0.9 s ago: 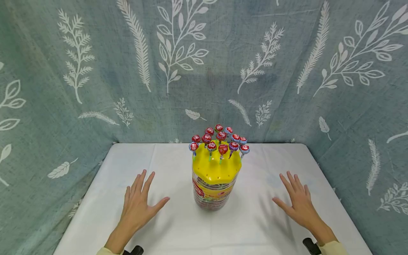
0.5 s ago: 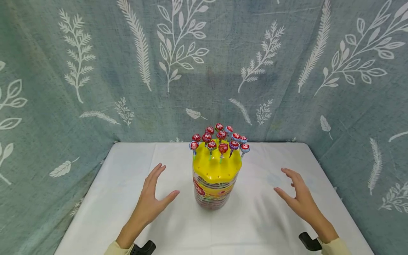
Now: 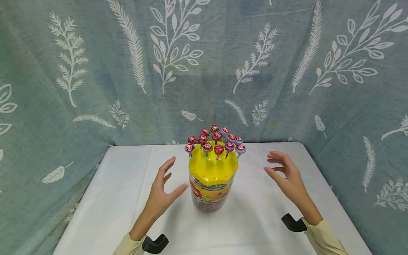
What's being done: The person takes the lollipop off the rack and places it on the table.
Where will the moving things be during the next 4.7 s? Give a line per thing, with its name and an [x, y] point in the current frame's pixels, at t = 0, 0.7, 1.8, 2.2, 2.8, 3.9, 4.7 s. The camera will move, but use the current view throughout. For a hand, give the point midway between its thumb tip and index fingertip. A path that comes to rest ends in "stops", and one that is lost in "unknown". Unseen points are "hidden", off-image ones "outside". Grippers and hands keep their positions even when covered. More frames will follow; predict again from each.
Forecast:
blue and red wrapped lollipop: [239, 141] [239, 141] [242, 135] [244, 134] [243, 139] hidden [240, 162]
left hand: [173, 171] [190, 164] [190, 165] unknown
right hand: [260, 161] [239, 144] [234, 137] [237, 137] [235, 141] [232, 154] [229, 162]

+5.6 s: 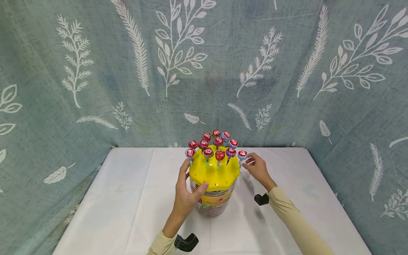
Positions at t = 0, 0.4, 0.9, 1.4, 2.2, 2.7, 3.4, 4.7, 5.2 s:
blue lollipop with green stick: [242, 154] [242, 154] [242, 154] [242, 154] [242, 157] [245, 151] [252, 145] [255, 154] [251, 160]
right hand: [236, 161] [241, 153] [243, 150] [240, 154] [233, 159] [238, 153] [246, 148] [248, 155] [245, 161]

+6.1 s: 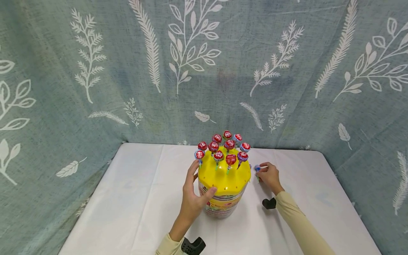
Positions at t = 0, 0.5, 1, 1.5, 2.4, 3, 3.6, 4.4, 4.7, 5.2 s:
blue lollipop with yellow stick: [245, 147] [245, 147] [245, 147] [245, 147] [245, 147] [244, 147] [248, 144] [264, 144] [268, 148] [271, 152]
right hand: [250, 169] [252, 168] [251, 162] [251, 155] [243, 152] [237, 151] [240, 147] [255, 148] [259, 151] [262, 155]

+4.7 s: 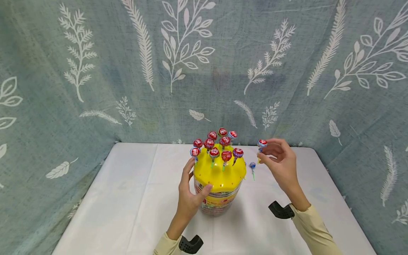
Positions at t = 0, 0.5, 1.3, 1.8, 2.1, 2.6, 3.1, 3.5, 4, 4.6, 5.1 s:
blue lollipop with yellow stick: [262, 145] [265, 149] [266, 155] [264, 161] [264, 164] [264, 167] stops
right hand: [254, 148] [256, 152] [258, 157] [258, 163] [258, 165] [258, 169] [259, 166] [256, 161] [253, 158] [248, 154] [243, 152]

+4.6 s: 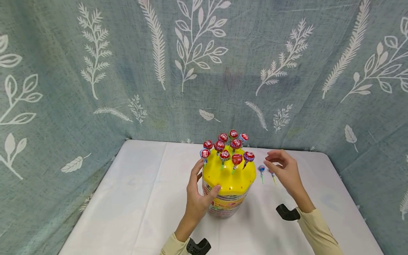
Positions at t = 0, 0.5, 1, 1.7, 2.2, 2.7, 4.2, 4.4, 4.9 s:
purple wrapped lollipop: [249, 157] [249, 157] [249, 157] [248, 155] [253, 150] [262, 148] [277, 158] [277, 160] [281, 165]
right hand: [258, 157] [253, 155] [243, 159] [239, 158] [246, 153] [255, 153] [269, 161] [269, 163] [273, 167]

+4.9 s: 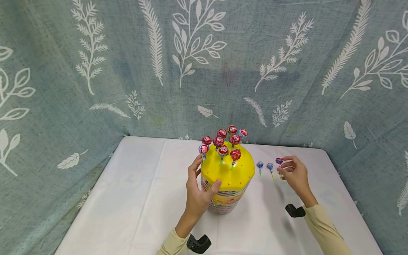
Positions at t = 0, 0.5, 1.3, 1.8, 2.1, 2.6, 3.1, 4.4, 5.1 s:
right hand: [271, 164] [274, 166] [274, 169] [274, 166] [272, 161] [267, 153] [263, 147] [234, 140] [233, 138]

